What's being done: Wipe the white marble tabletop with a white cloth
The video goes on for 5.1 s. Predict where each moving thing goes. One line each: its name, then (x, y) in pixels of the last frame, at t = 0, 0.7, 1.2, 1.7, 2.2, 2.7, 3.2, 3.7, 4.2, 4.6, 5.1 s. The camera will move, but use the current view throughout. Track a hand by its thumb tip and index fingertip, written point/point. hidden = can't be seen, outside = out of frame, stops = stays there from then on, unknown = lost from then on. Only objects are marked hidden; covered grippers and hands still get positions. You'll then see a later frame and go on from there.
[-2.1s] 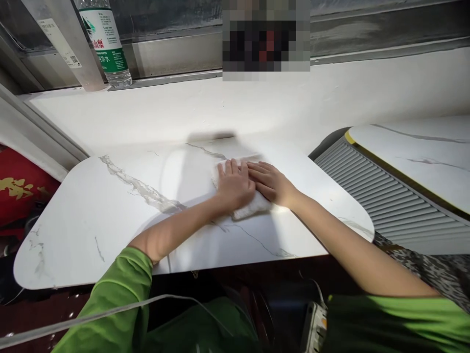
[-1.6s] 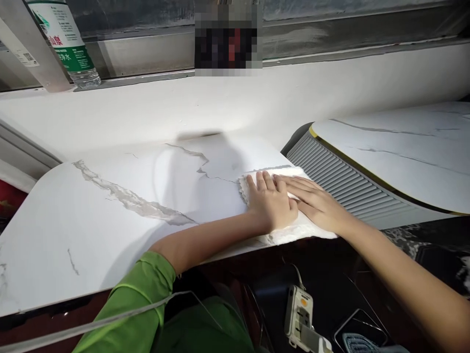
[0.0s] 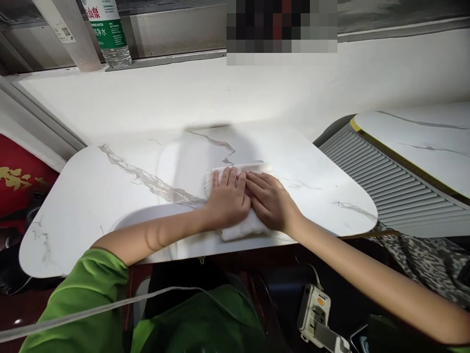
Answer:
white cloth: (239, 201) (221, 147) (208, 211) (184, 166) (182, 154) (164, 223) (143, 175) (137, 167) (74, 237) (87, 187) (103, 172)
left hand: (244, 193)/(242, 173) (216, 139)/(217, 129) (206, 204)/(209, 184) (181, 160)/(183, 148) (177, 149)/(182, 138) (159, 217)/(162, 194) (137, 170)/(137, 155) (132, 160)/(136, 148) (64, 225)/(77, 204) (82, 177)/(89, 166) (98, 163)/(105, 153)
right hand: (248, 193)/(232, 178) (222, 140)/(211, 135) (208, 209)/(198, 189) (186, 162)/(178, 154) (183, 150)/(177, 144) (161, 219)/(158, 204) (138, 172)/(135, 162) (135, 162)/(133, 152) (63, 237)/(71, 208) (81, 185)/(85, 169) (99, 169)/(102, 156)

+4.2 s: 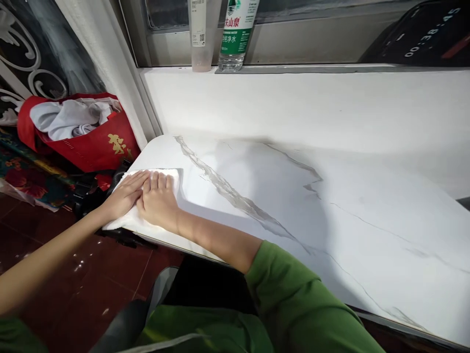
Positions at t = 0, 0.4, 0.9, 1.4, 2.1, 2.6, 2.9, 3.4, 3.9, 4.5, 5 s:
white cloth: (145, 201) (158, 163) (173, 154) (186, 218) (208, 151) (230, 217) (245, 216) (252, 154) (267, 204) (286, 188) (287, 170)
left hand: (142, 189)/(151, 175) (159, 154)/(163, 146) (173, 146)/(178, 139) (183, 205)/(189, 187) (208, 142)/(210, 135) (234, 207)/(233, 185) (248, 206)/(250, 184) (251, 143)/(256, 133) (271, 192)/(272, 174) (288, 175)/(292, 163) (291, 161)/(294, 150)
right hand: (140, 198)/(148, 177) (157, 160)/(162, 148) (173, 151)/(176, 140) (183, 216)/(183, 195) (211, 146)/(207, 138) (235, 214)/(226, 194) (250, 209)/(239, 190) (258, 146)/(248, 138) (274, 198)/(262, 181) (293, 180)/(279, 165) (296, 166)/(284, 155)

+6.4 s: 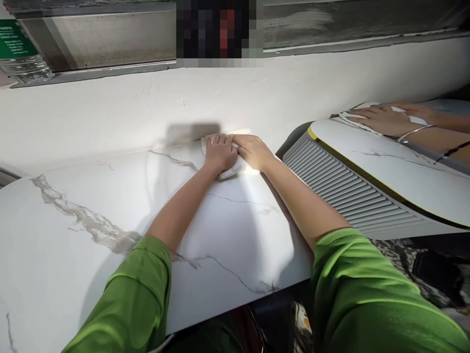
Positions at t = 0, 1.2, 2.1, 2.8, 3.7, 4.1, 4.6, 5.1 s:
white cloth: (234, 155) (193, 169) (182, 278) (157, 176) (125, 253) (119, 186) (112, 260) (93, 239)
left hand: (231, 146)/(231, 137) (188, 160)/(192, 150) (174, 265)/(181, 231) (152, 166)/(157, 156) (115, 242)/(125, 215) (113, 179)/(123, 166) (104, 254)/(114, 224) (83, 234)/(93, 209)
right hand: (237, 148)/(225, 143) (194, 162)/(185, 154) (180, 273)/(169, 245) (156, 169)/(151, 161) (121, 247)/(118, 226) (118, 181)/(116, 174) (105, 260)/(106, 233) (87, 238)/(85, 225)

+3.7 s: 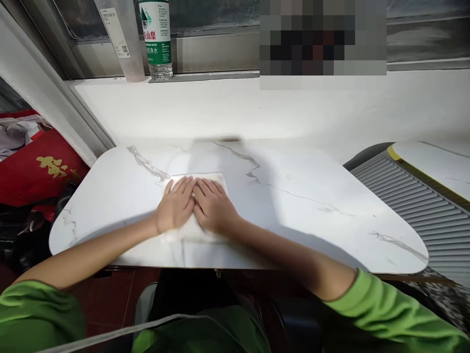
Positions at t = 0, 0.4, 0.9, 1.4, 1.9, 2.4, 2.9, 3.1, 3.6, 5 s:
white cloth: (195, 208) (186, 161) (185, 210) (168, 194) (172, 161) (133, 225) (91, 218) (110, 193) (142, 158) (164, 166)
left hand: (191, 196)/(197, 181) (185, 154)/(192, 146) (182, 202)/(187, 185) (164, 187)/(169, 173) (169, 154)/(175, 147) (129, 214)/(139, 195) (85, 207)/(96, 191) (108, 184)/(116, 172) (141, 151)/(147, 144) (161, 157)/(166, 152)
right hand: (195, 201)/(190, 187) (189, 156)/(185, 151) (184, 207)/(182, 190) (168, 190)/(164, 182) (172, 156)/(168, 151) (129, 222)/(133, 201) (84, 214)/(90, 197) (109, 187)/(110, 179) (142, 152)/(141, 148) (165, 160)/(158, 154)

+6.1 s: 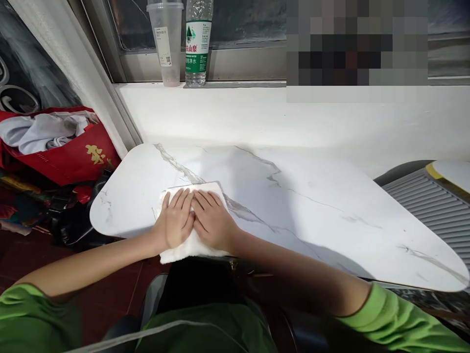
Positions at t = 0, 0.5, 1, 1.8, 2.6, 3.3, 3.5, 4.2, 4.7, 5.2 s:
white cloth: (192, 222) (203, 163) (208, 165) (229, 198) (230, 162) (237, 180) (246, 196) (258, 177) (262, 173) (299, 210)
left hand: (192, 213)/(195, 195) (200, 155)/(205, 151) (207, 158)/(212, 153) (228, 189)/(231, 177) (227, 155)/(231, 150) (236, 172)/(240, 164) (246, 188)/(249, 176) (257, 168)/(259, 160) (261, 165)/(264, 157) (310, 203)/(306, 188)
right hand: (194, 218)/(188, 202) (205, 157)/(199, 153) (211, 161)/(204, 156) (234, 193)/(222, 182) (232, 157)/(225, 151) (241, 175)/(232, 167) (250, 192)/(240, 180) (261, 172)/(250, 164) (264, 169)/(255, 160) (314, 208)/(295, 191)

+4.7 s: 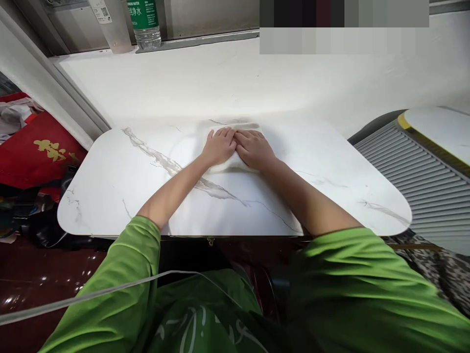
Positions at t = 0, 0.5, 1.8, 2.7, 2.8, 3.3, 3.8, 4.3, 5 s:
white cloth: (235, 149) (268, 182) (349, 189) (289, 133) (286, 137) (273, 193) (242, 140) (236, 148) (215, 181)
left hand: (232, 140)/(236, 131) (277, 174)/(276, 158) (354, 169)/(348, 154) (296, 121)/(294, 112) (293, 126)/(292, 116) (278, 184)/(281, 168) (243, 131)/(246, 122) (238, 136)/(240, 128) (212, 173)/(218, 158)
right hand: (236, 144)/(227, 135) (280, 178)/(265, 163) (362, 173)/(333, 160) (300, 123)/(285, 116) (296, 130)/(283, 120) (280, 191)/(269, 170) (247, 132)/(239, 124) (242, 140)/(235, 130) (219, 175)/(211, 165)

